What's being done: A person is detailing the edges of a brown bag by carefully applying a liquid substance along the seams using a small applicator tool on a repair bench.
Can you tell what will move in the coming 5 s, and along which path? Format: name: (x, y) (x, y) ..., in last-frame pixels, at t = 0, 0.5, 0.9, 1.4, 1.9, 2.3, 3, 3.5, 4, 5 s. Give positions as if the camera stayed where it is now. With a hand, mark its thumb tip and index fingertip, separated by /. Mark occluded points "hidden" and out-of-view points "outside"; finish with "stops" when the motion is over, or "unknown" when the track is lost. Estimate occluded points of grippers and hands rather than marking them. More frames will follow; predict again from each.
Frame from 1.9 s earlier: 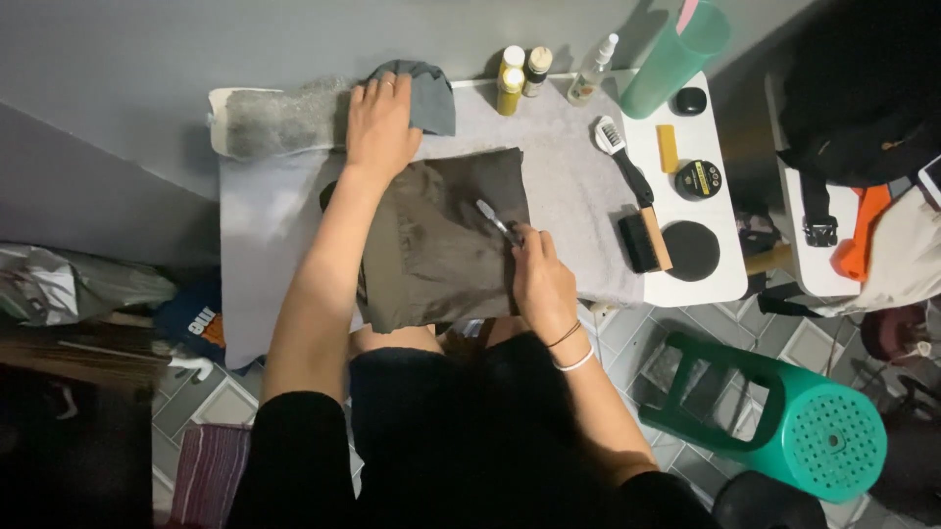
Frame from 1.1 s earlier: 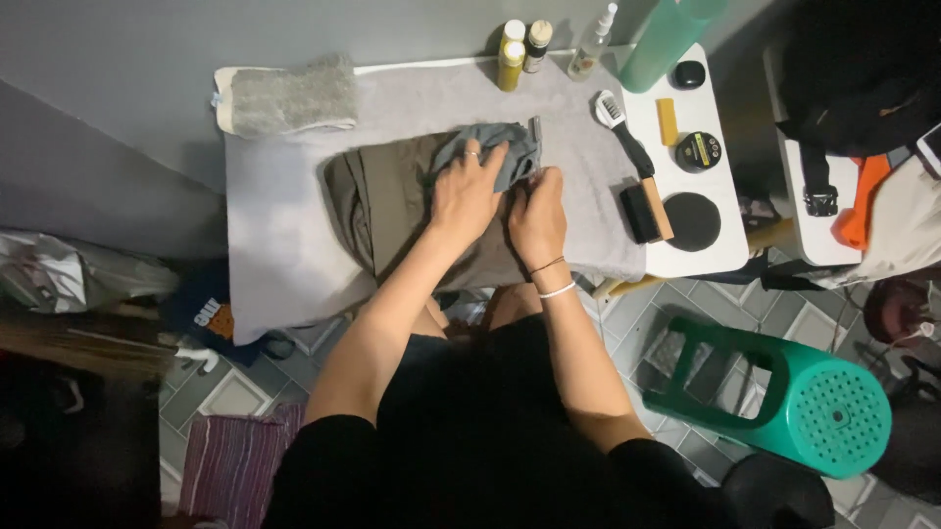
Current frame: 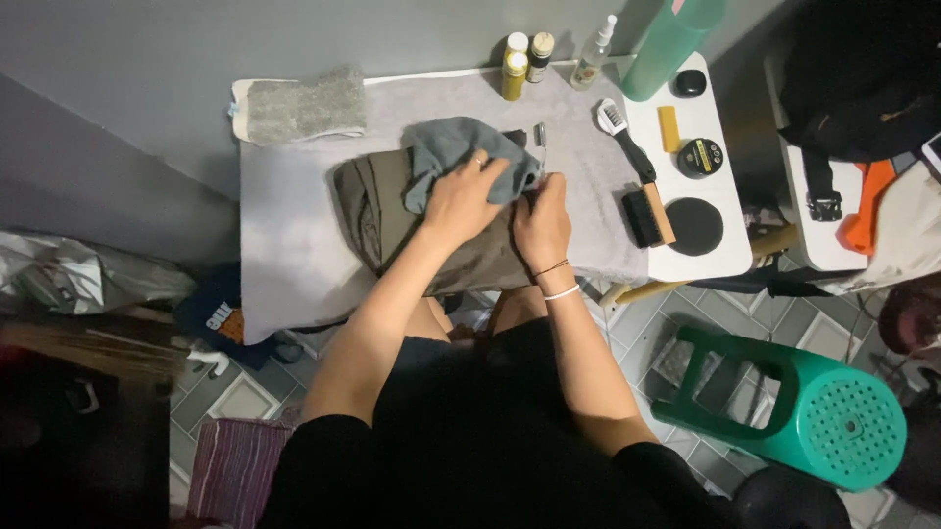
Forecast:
blue-gray cloth: (465, 159) (429, 130) (412, 102) (406, 118) stops
small clear toothbrush applicator: (541, 157) (538, 159) (534, 159) (516, 177) (427, 168) (435, 157) (427, 157) (425, 176) (422, 185) (434, 191)
left hand: (499, 198)/(506, 160) (466, 147)/(457, 105) (405, 122)/(412, 54) (442, 215)/(396, 167) (448, 221)/(378, 158) (447, 219)/(372, 159) (447, 223)/(366, 157) (443, 215)/(360, 155) stops
right hand: (528, 199)/(538, 194) (520, 194)/(535, 194) (519, 196)/(532, 193) (518, 203)/(528, 190) (448, 176)/(436, 168) (457, 158)/(440, 160) (440, 162)/(427, 161) (443, 176)/(430, 175) (442, 187)/(432, 187) (456, 196)/(445, 195)

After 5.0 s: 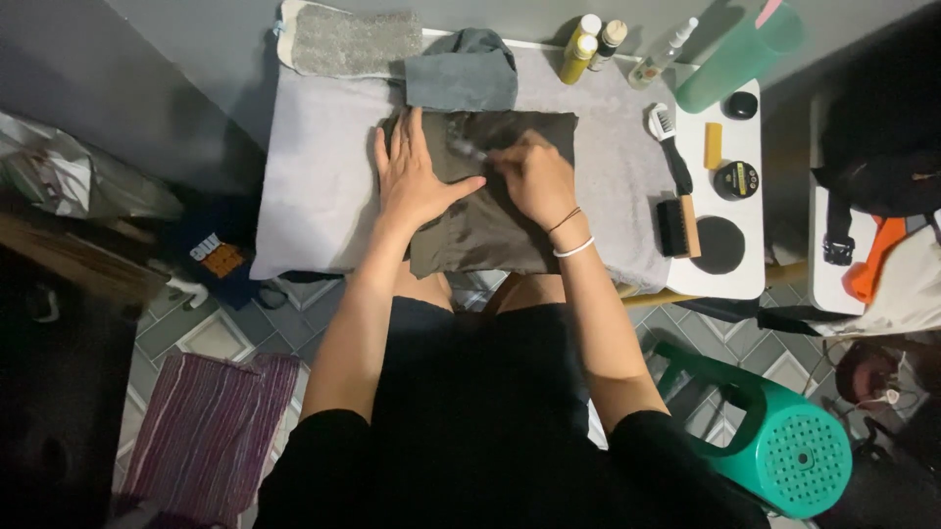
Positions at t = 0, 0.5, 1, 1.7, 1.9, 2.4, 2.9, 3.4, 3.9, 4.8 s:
blue-gray cloth: (465, 73) (465, 73) (465, 73) (479, 116) (456, 129) (464, 69) (470, 116) (472, 66) (454, 76) (454, 76)
small clear toothbrush applicator: (482, 156) (473, 165) (531, 95) (542, 103) (531, 106) (547, 109) (561, 102) (569, 98) hidden hidden
left hand: (483, 181)/(417, 107) (481, 181)/(419, 110) (456, 97)/(456, 73) (470, 133)/(487, 106) (466, 159)/(471, 134) (465, 72)/(468, 60) (474, 119)/(467, 101) (475, 82)/(481, 10) (473, 197)/(446, 156) (462, 197)/(443, 162)
right hand: (503, 166)/(491, 163) (491, 171)/(483, 171) (537, 125)/(527, 125) (542, 133)/(532, 134) (534, 133)/(527, 133) (545, 134)/(534, 137) (557, 133)/(545, 130) (563, 133)/(573, 114) (836, 32)/(831, 22) (848, 50)/(840, 47)

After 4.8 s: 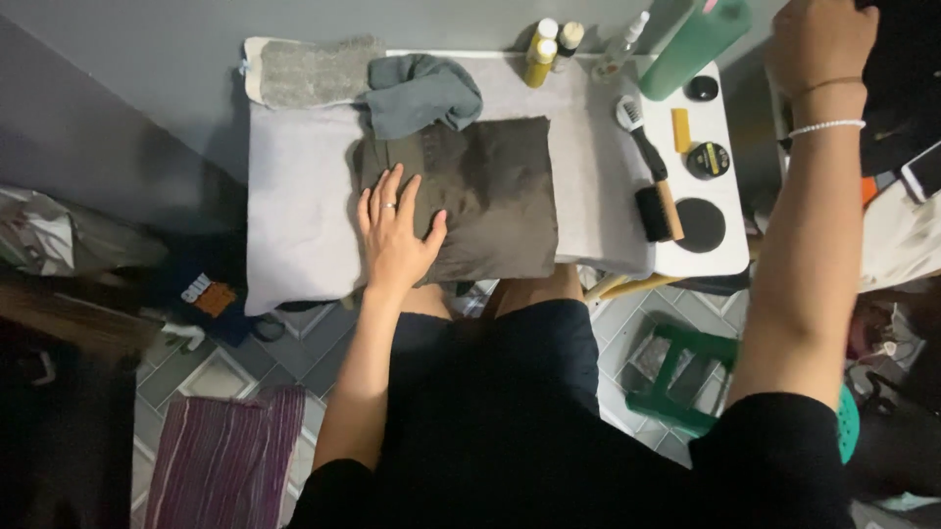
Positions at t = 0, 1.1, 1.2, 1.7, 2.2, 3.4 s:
small clear toothbrush applicator: hidden (449, 181) (458, 177) (455, 186) (462, 184) (484, 189)
right hand: (790, 24)/(783, 22) (475, 184)/(466, 180) (475, 186)/(467, 182) (471, 197)/(463, 191) (478, 198)/(471, 193) (495, 205)/(492, 201)

